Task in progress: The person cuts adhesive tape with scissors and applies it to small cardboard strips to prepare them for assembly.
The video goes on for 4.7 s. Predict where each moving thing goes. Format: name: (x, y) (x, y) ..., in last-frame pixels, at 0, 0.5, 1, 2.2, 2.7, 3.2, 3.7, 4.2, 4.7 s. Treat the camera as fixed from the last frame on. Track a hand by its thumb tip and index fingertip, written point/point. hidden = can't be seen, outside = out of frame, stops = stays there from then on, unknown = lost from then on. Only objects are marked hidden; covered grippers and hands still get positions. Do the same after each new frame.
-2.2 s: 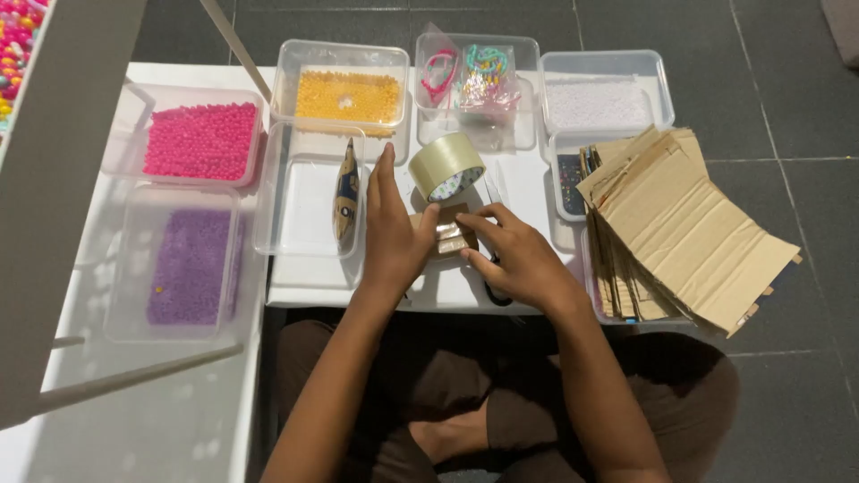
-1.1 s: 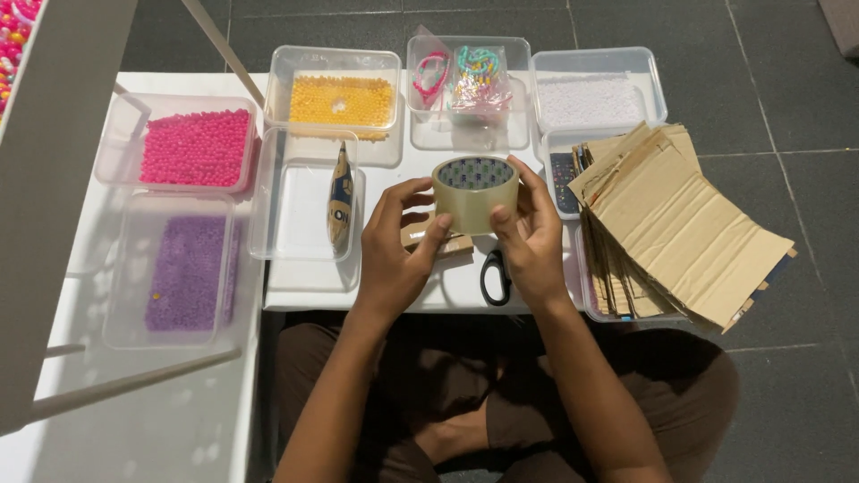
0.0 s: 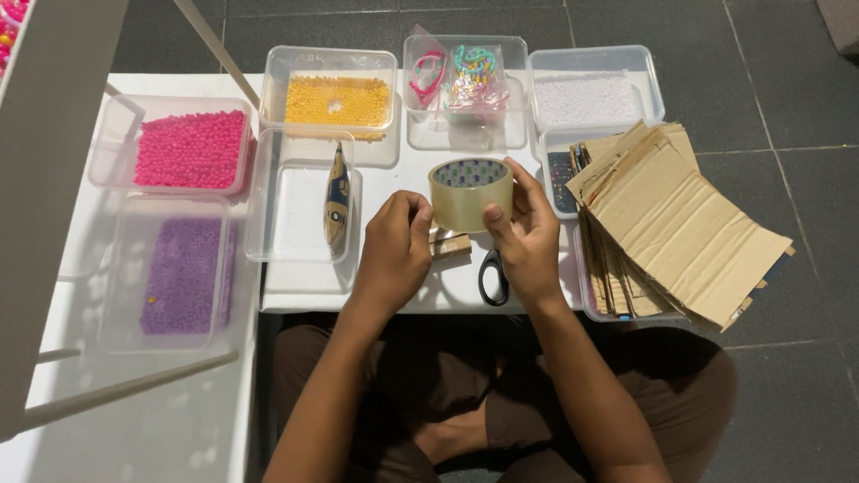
roll of clear adhesive tape: (471, 195) (469, 199) (467, 202) (471, 204) (474, 202) (477, 203) (480, 200) (466, 185) (445, 167)
black-handled scissors: (494, 250) (494, 250) (494, 250) (494, 250) (494, 250) (494, 250) (494, 250) (494, 250) (501, 226)
left hand: (424, 207)/(429, 219) (425, 209)/(433, 223) (422, 212)/(430, 225) (417, 215)/(423, 225) (411, 214)/(417, 224) (409, 220)/(416, 226) (409, 219)/(416, 224) (388, 193)/(397, 198) (394, 175)/(400, 181)
right hand: (487, 206)/(507, 159) (504, 196)/(493, 168) (515, 188)/(489, 172) (522, 180)/(479, 185) (523, 179)/(488, 184) (529, 177)/(481, 180) (531, 178)/(486, 180) (524, 185)/(513, 162) (489, 264)/(504, 239)

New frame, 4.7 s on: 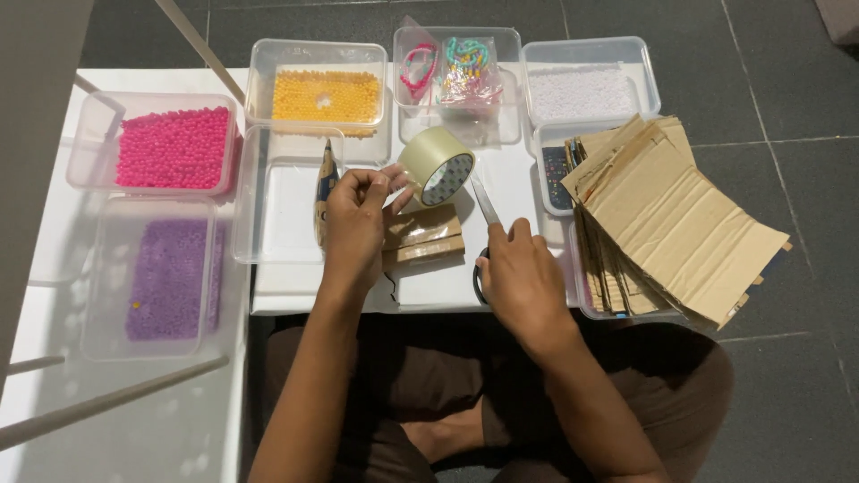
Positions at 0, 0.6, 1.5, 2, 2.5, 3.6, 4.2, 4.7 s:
black-handled scissors: (493, 228) (499, 221) (434, 268) (436, 255) (436, 249) (436, 244) (470, 240) (494, 218)
left hand: (384, 175)/(390, 181) (380, 173)/(389, 178) (359, 173)/(368, 183) (370, 181)/(376, 192) (375, 182)/(383, 191) (372, 180)/(385, 185) (365, 182)/(374, 190) (372, 199)/(380, 207)
right hand: (482, 263)/(497, 238) (496, 258)/(508, 199) (456, 316)/(431, 289) (454, 292)/(426, 268) (456, 275)/(425, 262) (453, 272)/(428, 261) (452, 260)/(449, 222) (477, 252)/(506, 228)

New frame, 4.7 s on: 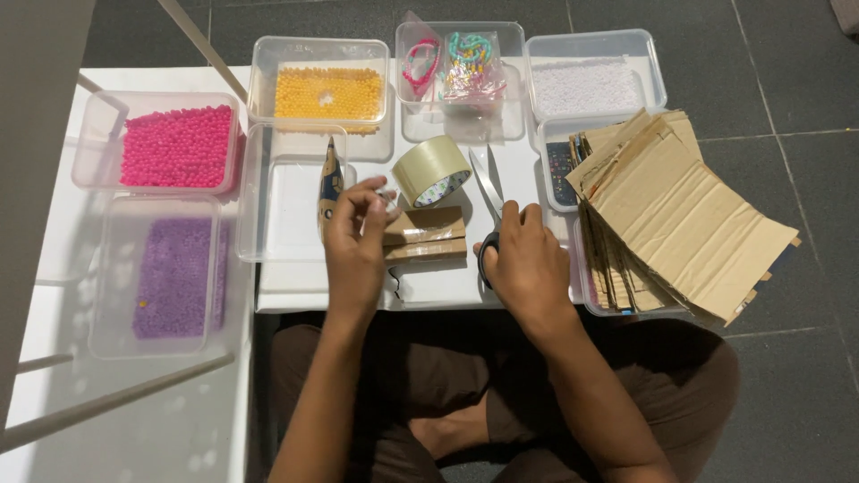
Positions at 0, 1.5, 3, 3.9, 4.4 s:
cut piece of clear tape: (381, 203) (436, 239) (445, 233) (452, 233) (452, 234)
left hand: (375, 197)/(383, 205) (435, 232)/(429, 221) (440, 251)/(432, 227) (436, 251)/(440, 228) (440, 255)/(455, 238)
right hand: (481, 250)/(510, 225) (438, 242)/(436, 227) (469, 239)/(479, 221) stops

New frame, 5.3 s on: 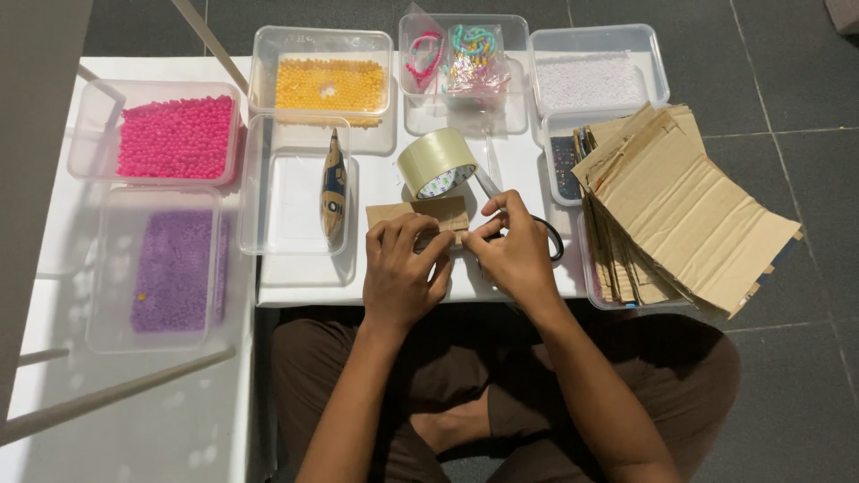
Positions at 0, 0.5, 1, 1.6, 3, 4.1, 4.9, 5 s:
left hand: (441, 249)/(451, 239) (440, 247)/(448, 243) (441, 251)/(451, 247) (443, 251)/(452, 251) (442, 257)/(458, 231) (444, 254)/(455, 215) stops
right hand: (468, 241)/(487, 218) (472, 241)/(480, 230) (469, 244)/(475, 223) (470, 239)/(474, 215) (474, 219)/(478, 219) (485, 223)/(478, 212) (474, 223)/(468, 226) (474, 223)/(468, 224)

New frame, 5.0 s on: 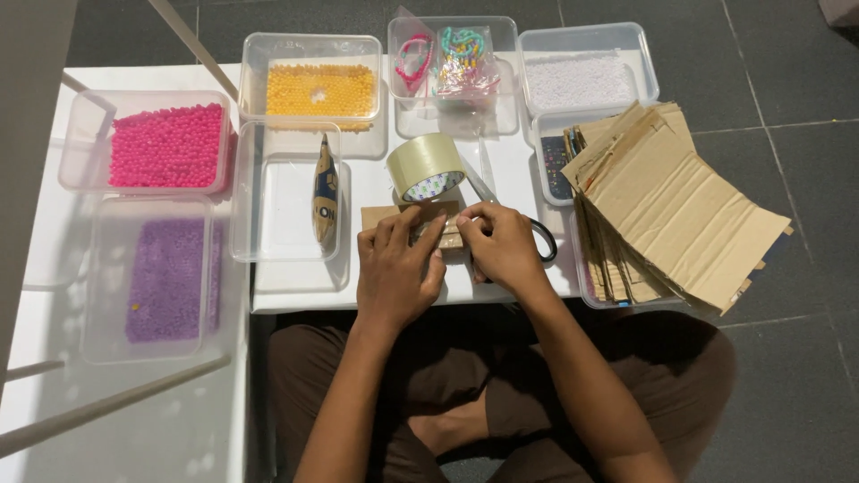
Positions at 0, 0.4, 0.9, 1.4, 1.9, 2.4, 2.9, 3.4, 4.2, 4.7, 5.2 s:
roll of clear adhesive tape: (425, 168) (425, 168) (425, 168) (425, 168) (425, 168) (425, 168) (444, 188) (464, 191) (466, 194) (466, 199) (473, 204)
small folded cardboard strip: (413, 227) (413, 227) (414, 227) (414, 228) (411, 225) (420, 226) (442, 232) (462, 235) stops
left hand: (436, 253)/(445, 216) (436, 253)/(444, 216) (438, 252)/(432, 211) (439, 252)/(437, 221) (437, 251)/(433, 222) (433, 248)/(426, 216) (426, 242)/(418, 206) (441, 210)/(417, 174) (418, 204)/(420, 209) (421, 208)/(425, 211) (424, 216)/(429, 221)
right hand: (465, 225)/(460, 226) (468, 226)/(458, 231) (466, 234)/(466, 225) (459, 238)/(473, 210) (456, 234)/(467, 213) (460, 212)/(468, 203) (462, 213)/(480, 174) (479, 221)/(500, 163) (487, 220)/(502, 164) (480, 221)/(510, 147) (496, 219)/(520, 143)

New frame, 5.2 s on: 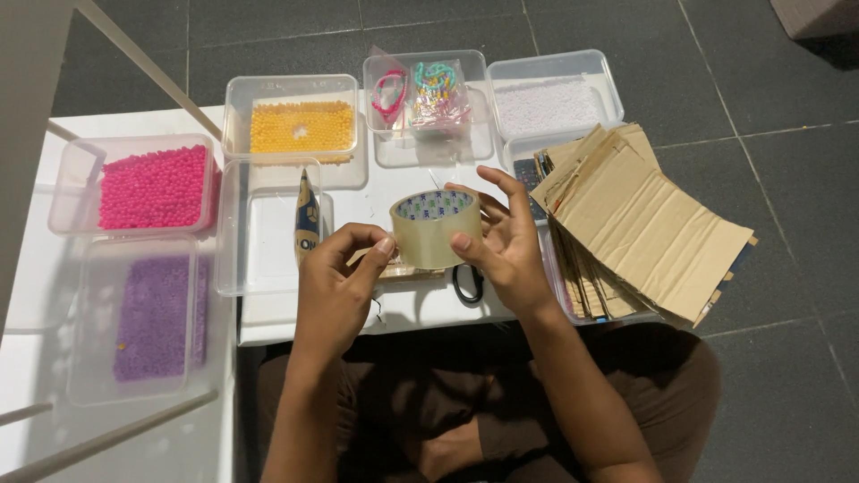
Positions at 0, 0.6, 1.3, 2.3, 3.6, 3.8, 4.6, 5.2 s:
roll of clear adhesive tape: (436, 228) (436, 233) (444, 228) (409, 192) (405, 174) (411, 178) (421, 186) (423, 186)
black-handled scissors: (470, 266) (470, 266) (470, 266) (473, 232) (427, 283) (430, 279) (424, 257) (427, 257)
left hand: (389, 242)/(395, 246) (383, 246)/(387, 253) (371, 243)/(375, 255) (366, 206)/(373, 213) (342, 196)/(350, 205) (347, 198)/(354, 208) (367, 196)/(375, 203) (364, 193)/(375, 198)
right hand: (455, 243)/(480, 169) (467, 230)/(473, 173) (488, 203)/(456, 180) (477, 272)/(470, 231) (454, 337)/(428, 301) (454, 331)/(426, 297) (449, 284)/(423, 271) (445, 279)/(423, 270)

